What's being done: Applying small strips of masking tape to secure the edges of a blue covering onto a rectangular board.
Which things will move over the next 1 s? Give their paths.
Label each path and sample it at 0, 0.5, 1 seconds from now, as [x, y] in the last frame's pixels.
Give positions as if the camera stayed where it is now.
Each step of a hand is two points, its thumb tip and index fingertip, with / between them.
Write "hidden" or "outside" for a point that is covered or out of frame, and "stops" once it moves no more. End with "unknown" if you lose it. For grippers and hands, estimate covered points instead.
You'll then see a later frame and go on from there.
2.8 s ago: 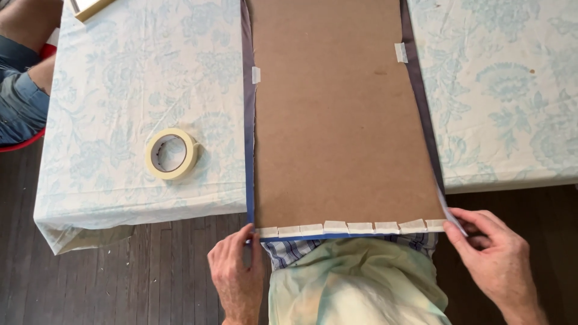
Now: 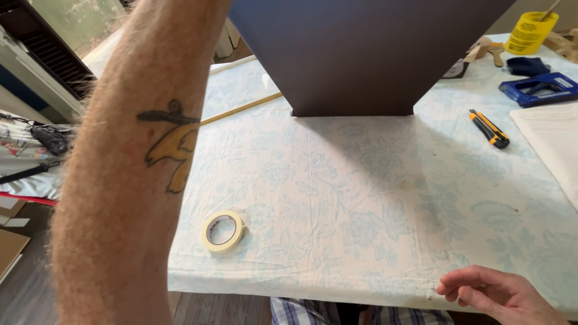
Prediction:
right hand: [465, 288]/[444, 282] [467, 297]/[446, 294] [499, 303]/[479, 304]

